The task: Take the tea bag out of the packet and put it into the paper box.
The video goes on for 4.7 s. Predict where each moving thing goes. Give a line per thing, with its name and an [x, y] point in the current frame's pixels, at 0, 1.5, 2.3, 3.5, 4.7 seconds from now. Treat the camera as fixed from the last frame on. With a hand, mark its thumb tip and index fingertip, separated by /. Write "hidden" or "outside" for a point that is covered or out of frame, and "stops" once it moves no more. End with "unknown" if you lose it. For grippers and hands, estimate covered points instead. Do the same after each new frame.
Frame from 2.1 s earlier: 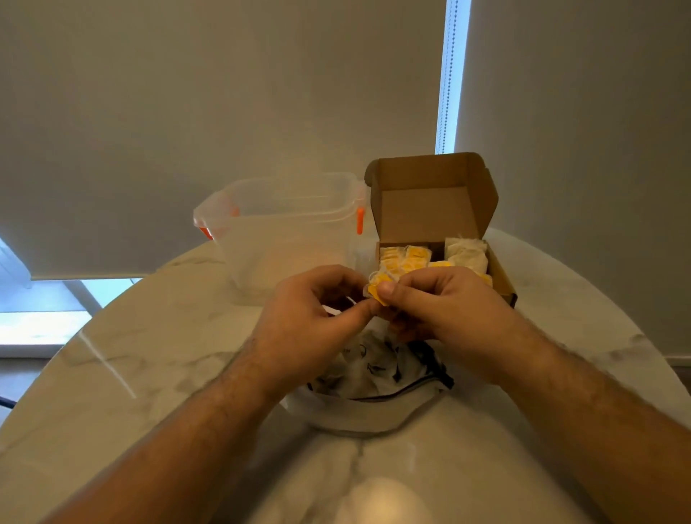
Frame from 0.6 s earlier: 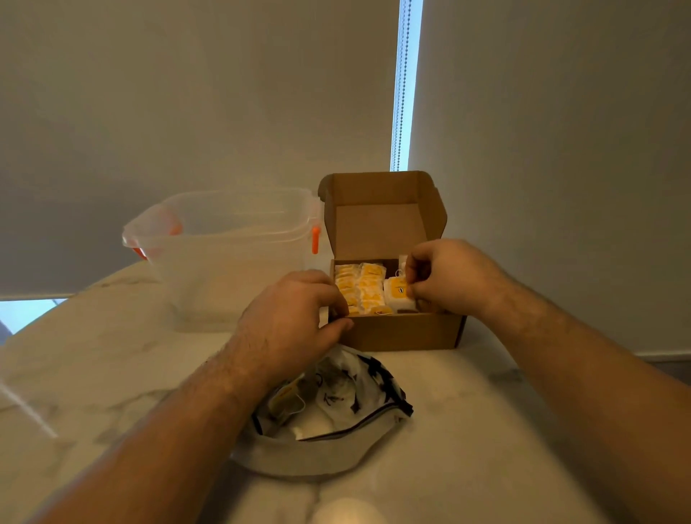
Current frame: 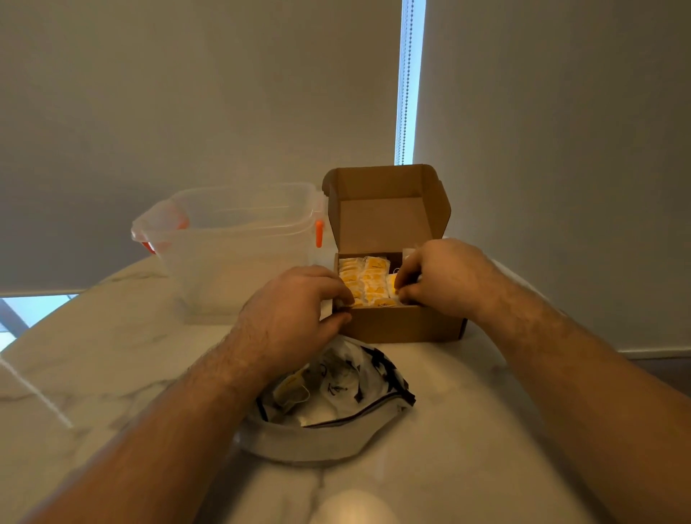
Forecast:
white plastic packet with black print: [326, 402] [326, 402] [326, 402] [326, 402] [283, 404]
left hand: [352, 309]/[356, 292] [363, 304]/[357, 285] [346, 308]/[353, 299] [347, 309]/[353, 297] [257, 382]/[234, 379]
right hand: [396, 290]/[395, 281] [401, 269]/[400, 253] [410, 297]/[410, 276] [411, 286]/[408, 280] [309, 448]/[295, 399]

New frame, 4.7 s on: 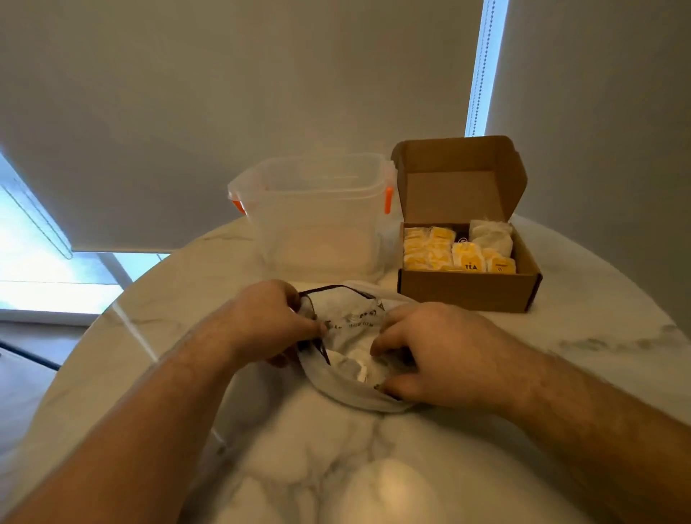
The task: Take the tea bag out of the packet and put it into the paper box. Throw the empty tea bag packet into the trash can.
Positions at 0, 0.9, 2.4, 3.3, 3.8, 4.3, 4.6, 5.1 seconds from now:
tea bag with yellow tag: hidden [385, 306] [493, 256] [488, 261] [488, 266] [488, 266] [488, 266] hidden
white plastic packet with black print: [351, 348] [382, 339] [412, 357] [412, 357] [390, 355] [351, 340] [282, 322] [163, 352]
left hand: [328, 328]/[308, 324] [333, 339]/[308, 315] [416, 266]/[430, 257] [418, 270]/[423, 259] [346, 337]/[369, 305] [315, 344]/[325, 320] [264, 317]/[278, 304] [103, 365]/[129, 326]
right hand: [374, 385]/[361, 345] [388, 312]/[390, 302] [499, 245]/[497, 233] [481, 257]/[479, 252] [436, 376]/[442, 351] [374, 321]/[373, 314] [294, 359]/[301, 287] [172, 338]/[171, 328]

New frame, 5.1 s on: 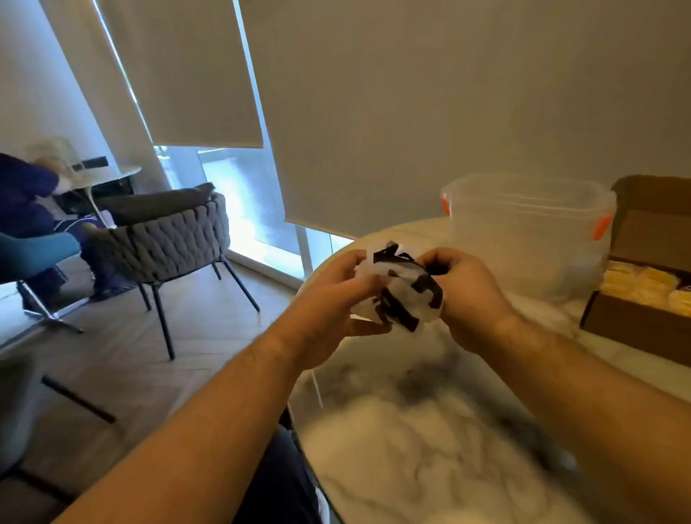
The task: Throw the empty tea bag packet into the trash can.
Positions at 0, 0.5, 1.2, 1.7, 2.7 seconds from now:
white plastic packet with black print: [397, 287] [237, 300] [237, 340] [276, 412] [243, 428]
left hand: [389, 275]/[391, 262] [227, 296]/[226, 292] [228, 347]/[230, 340] [245, 412]/[235, 410] [209, 414]/[208, 413]
right hand: [404, 281]/[406, 274] [254, 263]/[263, 256] [237, 324]/[238, 330] [282, 408]/[282, 405] [245, 414]/[253, 414]

